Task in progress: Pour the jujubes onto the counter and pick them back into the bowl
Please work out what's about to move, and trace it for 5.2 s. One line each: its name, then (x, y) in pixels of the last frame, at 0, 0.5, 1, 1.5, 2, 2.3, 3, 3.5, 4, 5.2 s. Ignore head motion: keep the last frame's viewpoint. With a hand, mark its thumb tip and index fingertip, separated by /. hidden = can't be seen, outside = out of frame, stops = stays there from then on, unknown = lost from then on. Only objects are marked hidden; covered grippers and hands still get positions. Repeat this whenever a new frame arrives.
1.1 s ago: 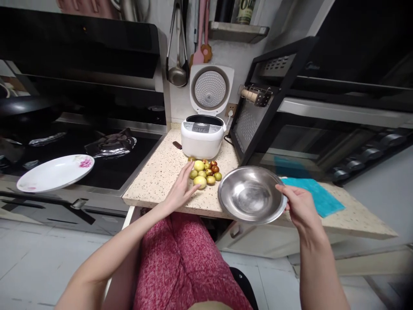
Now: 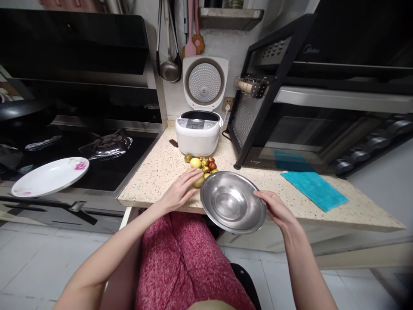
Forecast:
stainless steel bowl: (232, 202) (231, 203) (229, 204) (229, 203) (227, 203) (226, 202) (223, 203) (216, 208) stops
reddish-brown jujube: (212, 166) (212, 166) (214, 164) (220, 161) (219, 186) (219, 189) (224, 206) stops
green jujube: (214, 171) (214, 171) (214, 171) (214, 171) (214, 171) (214, 171) (214, 171) (218, 172) (221, 166) (206, 210)
left hand: (197, 190)/(205, 175) (200, 206)/(208, 195) (197, 210)/(209, 194) (196, 210)/(209, 195) (195, 207)/(206, 197) (195, 205)/(206, 196) (191, 204)/(198, 201) (189, 199)/(196, 200) (189, 200)/(204, 194) (189, 198)/(203, 194)
right hand: (252, 192)/(261, 205) (229, 161)/(226, 162) (219, 172)/(211, 167) (222, 166)/(217, 164) (223, 192)/(213, 188) (221, 193)/(212, 192) (223, 164)/(216, 162) (219, 175)/(212, 171) (221, 171)/(216, 162) (219, 181)/(211, 177)

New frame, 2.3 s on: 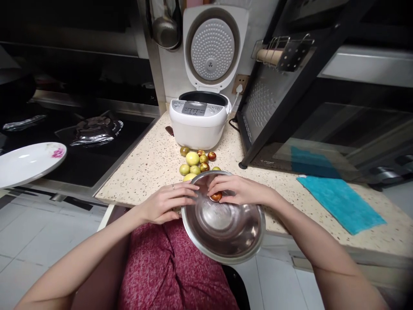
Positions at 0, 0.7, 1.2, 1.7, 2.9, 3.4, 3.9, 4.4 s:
stainless steel bowl: (223, 216) (219, 217) (210, 223) stops
reddish-brown jujube: (216, 195) (220, 217) stops
green jujube: (216, 170) (216, 170) (217, 172) (221, 167) (196, 223) stops
dark red mottled jujube: (212, 156) (212, 156) (212, 156) (212, 156) (212, 156) (212, 157) (216, 159) (212, 193)
left hand: (180, 221)/(198, 205) (174, 221)/(188, 209) (172, 214)/(186, 207) (172, 214)/(197, 200) (174, 211)/(195, 200) stops
right hand: (219, 201)/(206, 200) (224, 163)/(217, 160) (219, 176)/(211, 169) (221, 174)/(215, 162) (217, 187)/(207, 181) (215, 162)/(208, 152) (216, 163)/(209, 158) (213, 204)/(202, 197)

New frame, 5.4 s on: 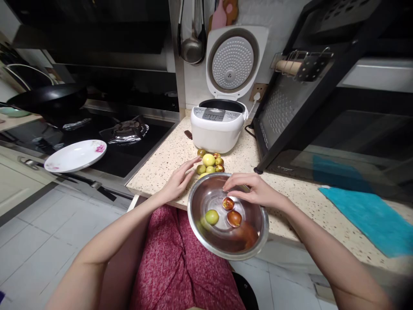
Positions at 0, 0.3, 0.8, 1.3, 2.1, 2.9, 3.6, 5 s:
yellow-green jujube: (201, 170) (200, 170) (198, 171) (196, 173) (204, 183) (213, 204) (216, 202) (216, 202)
brown and yellow jujube: (219, 169) (219, 169) (219, 169) (219, 169) (219, 169) (219, 169) (219, 169) (239, 165)
left hand: (196, 172)/(202, 158) (200, 182)/(209, 169) (197, 178)/(203, 170) (196, 177)/(199, 170) (203, 191)/(209, 182) (216, 208)/(221, 208) (203, 188)/(217, 186) (199, 192)/(216, 189)
right hand: (229, 195)/(224, 194) (227, 196)/(224, 197) (227, 197)/(225, 198) (227, 197)/(224, 199) (227, 198)/(224, 199) (227, 196)/(224, 198) (235, 168)/(225, 160) (236, 170)/(236, 162)

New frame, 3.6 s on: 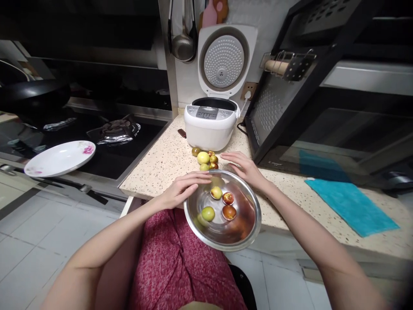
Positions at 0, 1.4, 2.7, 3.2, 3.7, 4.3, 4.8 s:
brown and yellow jujube: (214, 166) (233, 161) (221, 194) stops
yellow brown-speckled jujube: (214, 159) (214, 159) (214, 159) (214, 159) (219, 159) (221, 164) (227, 160)
right hand: (229, 165)/(219, 158) (230, 167)/(230, 159) (226, 194)/(217, 192) (224, 167)/(215, 158) (223, 166)/(217, 158) (221, 168)/(215, 161) (231, 167)/(223, 158)

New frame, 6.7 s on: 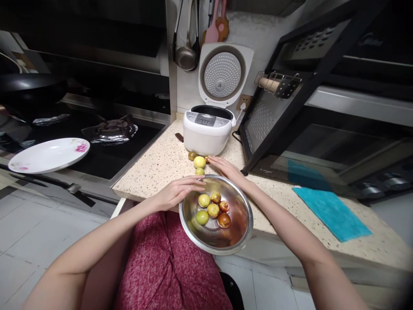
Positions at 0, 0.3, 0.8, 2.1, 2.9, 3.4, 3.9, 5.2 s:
stainless steel bowl: (216, 214) (216, 214) (216, 215) (216, 215) (217, 214) (218, 213) (229, 211) (231, 210)
small red and yellow jujube: (207, 159) (207, 159) hidden (210, 192) (213, 198) stops
left hand: (190, 192)/(207, 192) (191, 192)/(207, 192) (191, 192)/(207, 191) (190, 192)/(207, 191) (191, 192)/(207, 189) (189, 176)/(198, 167) (192, 186)/(205, 176) (194, 183)/(196, 169)
right hand: (217, 170)/(206, 160) (220, 170)/(210, 167) (210, 167)/(201, 158) (212, 196)/(204, 192) (216, 184)/(211, 187) (221, 185)/(207, 177) (226, 182)/(213, 177) (223, 183)/(211, 177)

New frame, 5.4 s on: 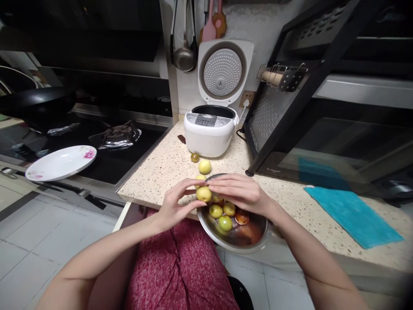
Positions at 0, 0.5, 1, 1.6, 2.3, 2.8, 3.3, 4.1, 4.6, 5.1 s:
yellow-green jujube: (203, 194) (213, 202) (223, 190) (221, 194) stops
olive-yellow jujube: (195, 157) (195, 157) (195, 157) (195, 157) (193, 159) (193, 158) (201, 164) (220, 176) (231, 199) (231, 204)
left hand: (205, 205)/(204, 183) (210, 209)/(209, 185) (203, 218)/(215, 210) (200, 217)/(210, 207) (202, 225)/(210, 208) (202, 222)/(210, 207) (200, 223)/(210, 207) (200, 223)/(210, 207) (199, 222)/(210, 206) (199, 225)/(212, 206)
right hand: (222, 197)/(208, 189) (220, 208)/(206, 202) (226, 194)/(219, 189) (224, 193)/(219, 191) (196, 156)/(189, 158) (194, 160)/(192, 164) unknown

